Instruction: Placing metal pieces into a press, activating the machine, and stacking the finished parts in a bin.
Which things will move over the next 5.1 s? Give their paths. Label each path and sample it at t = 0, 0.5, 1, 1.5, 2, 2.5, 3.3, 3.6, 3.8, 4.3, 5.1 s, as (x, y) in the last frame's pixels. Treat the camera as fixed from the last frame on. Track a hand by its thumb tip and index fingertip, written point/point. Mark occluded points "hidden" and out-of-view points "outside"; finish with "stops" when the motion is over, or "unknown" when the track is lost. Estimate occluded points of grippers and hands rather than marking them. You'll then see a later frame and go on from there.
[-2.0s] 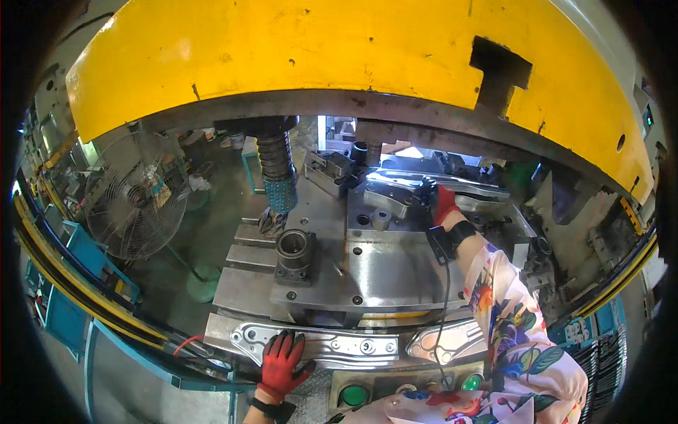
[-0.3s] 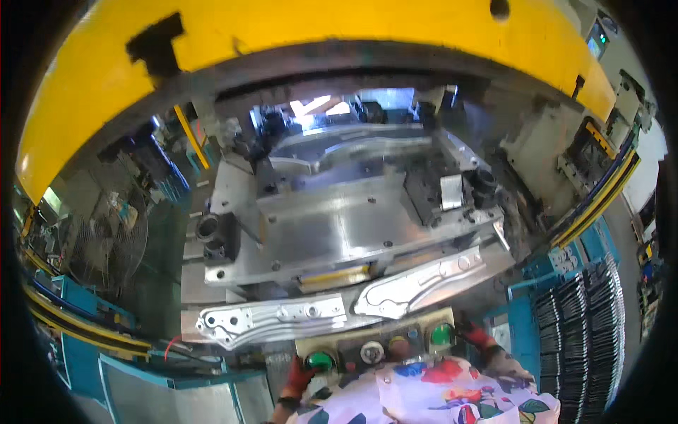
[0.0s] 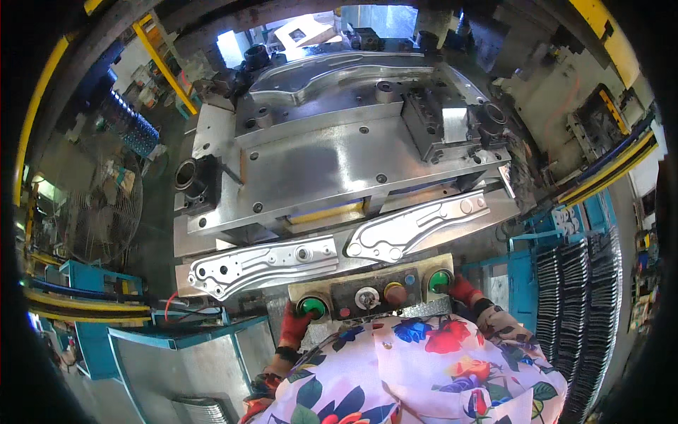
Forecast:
stamped metal bracket: (339, 72) (339, 72) (339, 72) (339, 72) (339, 72) (339, 72) (340, 61) (323, 55) (329, 98) (254, 263) (259, 262)
stamped metal bracket: (418, 226) (418, 226) (418, 226) (418, 226) (509, 220) (373, 175) (306, 174) (324, 191) (378, 198) (395, 179) (383, 58)
left hand: (313, 312)/(299, 298) (311, 313)/(293, 300) (309, 314)/(293, 298) (302, 316)/(286, 299) (294, 320)/(288, 307) (260, 266)/(256, 238) (334, 82)/(327, 48) (324, 78)/(324, 35) (312, 141)/(304, 74) (244, 290)/(237, 247) (255, 297)/(236, 271)
right hand: (438, 290)/(445, 280) (436, 288)/(446, 278) (442, 264)/(450, 253) (413, 235)/(412, 248) (473, 264)/(480, 251) (397, 185)/(395, 185) (325, 219)/(329, 210) (351, 225)/(353, 210) (397, 216)/(402, 205) (416, 196)/(415, 189) (352, 65)/(349, 68)

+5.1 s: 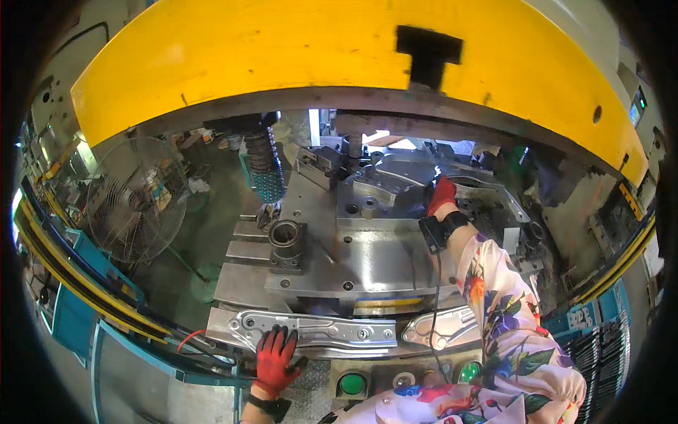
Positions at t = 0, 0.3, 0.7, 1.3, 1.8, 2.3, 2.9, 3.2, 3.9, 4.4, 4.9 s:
stamped metal bracket: (440, 173) (401, 175) (402, 177) stops
left hand: (297, 365)/(286, 338) (284, 381)/(271, 361) (286, 380)/(273, 360) (282, 380)/(272, 363) (285, 396)/(277, 386) (301, 394)/(296, 385) (346, 395)/(333, 376) (340, 393)/(329, 380) (339, 394)/(318, 378) (323, 397)/(307, 380) (309, 407)/(301, 398)
right hand: (419, 177)/(414, 179) (391, 179)/(391, 184) (396, 183)/(399, 183) (397, 168)/(404, 163) (377, 172)/(382, 163) (376, 173)/(382, 166) (464, 305)/(460, 291) (469, 375)/(472, 368) (457, 375)/(462, 368) (461, 344)/(464, 340) (447, 325)/(443, 341)

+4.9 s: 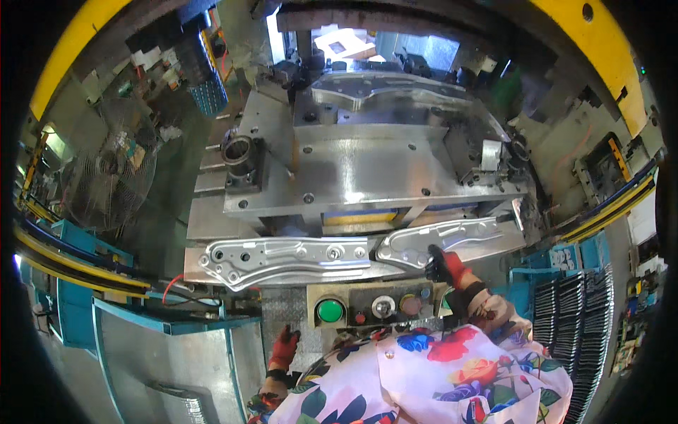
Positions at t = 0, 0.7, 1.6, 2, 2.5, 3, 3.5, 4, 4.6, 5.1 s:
stamped metal bracket: (388, 88) (388, 88) (388, 88) (388, 88) (397, 81) (370, 145) (282, 258) stops
stamped metal bracket: (438, 240) (504, 253) (390, 195) (372, 183) (370, 187) (427, 221) (421, 194) (423, 142) (394, 82) (386, 84)
left hand: (297, 337)/(289, 327) (302, 331)/(296, 323) (271, 330)/(261, 316) (318, 137)/(309, 94) (395, 94)/(392, 66) (336, 189)/(339, 120) (269, 277)/(270, 234) (278, 276)/(269, 237) (256, 318)/(235, 295) (240, 313)/(221, 297)
right hand: (433, 246)/(429, 264) (495, 276)/(494, 270) (417, 215)/(412, 218) (393, 217)/(389, 213) (389, 224)/(388, 216) (446, 232)/(442, 229) (447, 227)/(449, 217) (451, 162)/(439, 148) (379, 94)/(379, 90) (364, 75)/(374, 65)

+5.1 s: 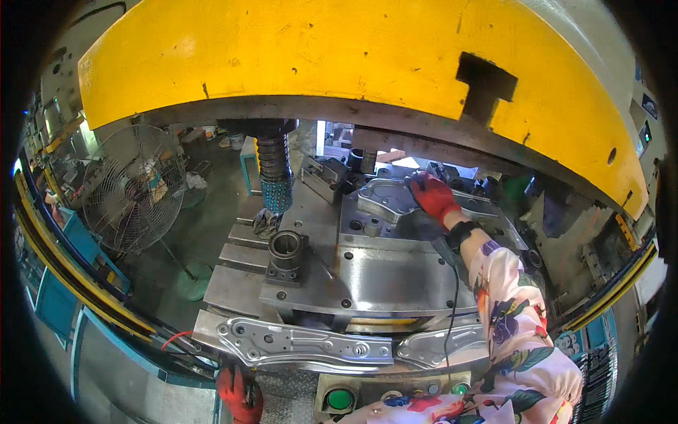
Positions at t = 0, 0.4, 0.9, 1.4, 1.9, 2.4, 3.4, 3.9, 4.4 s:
stamped metal bracket: (453, 343) (453, 343) (453, 343) (453, 343) (453, 343) (453, 343) (538, 332) (451, 308) (399, 293)
left hand: (254, 387)/(238, 368) (267, 406)/(254, 394) (327, 409)/(312, 393) (330, 408)/(315, 392) (330, 405)/(309, 387) (329, 404)/(312, 384) (299, 403)/(293, 387) (324, 325)/(327, 299) (399, 210)/(392, 178)
right hand: (409, 189)/(417, 178) (398, 188)/(404, 182) (425, 277)/(425, 260) (451, 397)/(453, 388) (453, 394)/(456, 387) (457, 383)/(462, 376) (511, 371)/(516, 360) (472, 328)/(463, 313) (408, 326)/(404, 325)

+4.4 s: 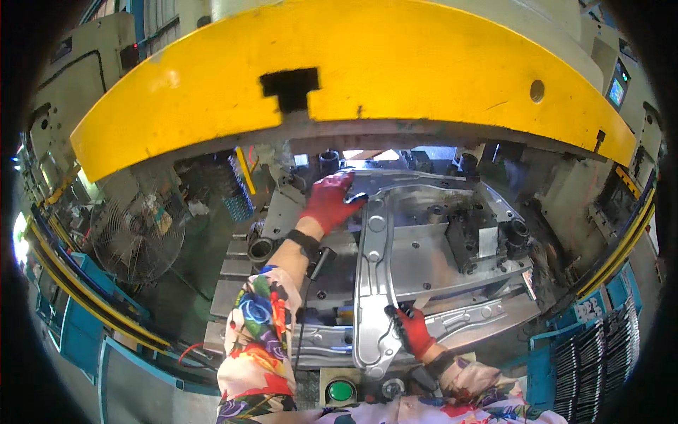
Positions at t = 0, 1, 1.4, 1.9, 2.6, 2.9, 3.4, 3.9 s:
stamped metal bracket: (376, 281) (435, 303) (438, 292) (443, 294) (435, 293) (430, 294) (425, 298) (423, 297)
thin metal rod tool: (299, 263) (299, 263) (299, 263) (299, 263) (325, 250) (317, 191) (324, 182) (324, 182)
left hand: (362, 203)/(352, 174) (380, 244)/(383, 195) (289, 360)/(294, 321) (304, 331)/(310, 302) (315, 262)/(320, 249) (311, 185)/(305, 176) (325, 176)/(315, 169) (324, 179)/(321, 171)
right hand: (393, 312)/(390, 312) (454, 323)/(455, 325) (461, 314)/(458, 313) (464, 313)/(460, 314) (455, 322)/(451, 321) (451, 326)/(449, 325) (452, 335)/(450, 327) (449, 333)/(450, 328)

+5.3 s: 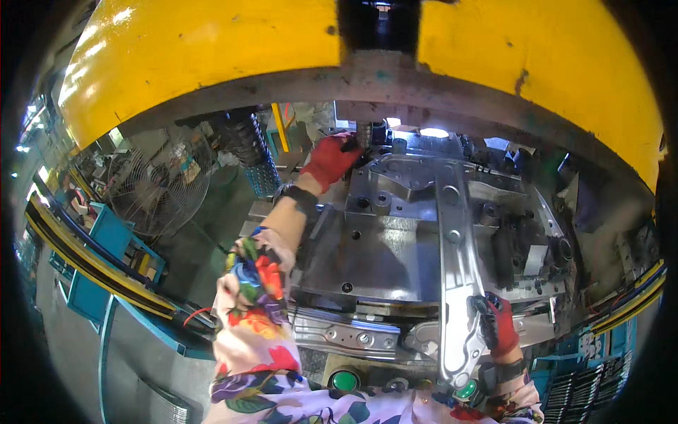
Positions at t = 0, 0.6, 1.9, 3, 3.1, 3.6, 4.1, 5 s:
stamped metal bracket: (460, 270) (460, 181) (441, 164) (446, 175) stops
thin metal rod tool: (362, 155) (339, 231) (357, 218) hidden hidden hidden hidden hidden
left hand: (362, 157)/(359, 146) (322, 250)/(342, 236) (248, 312)/(230, 298) (313, 379)/(304, 367) (333, 384)/(325, 370) (342, 378)/(333, 366) (338, 378)/(332, 367) (287, 365)/(282, 351)
right hand: (481, 306)/(475, 301) (462, 195)/(459, 188) (423, 157)/(425, 145) (485, 385)/(484, 384) (475, 389)/(475, 385) (467, 388)/(472, 377) (465, 386)/(468, 380) (459, 339)/(453, 350)

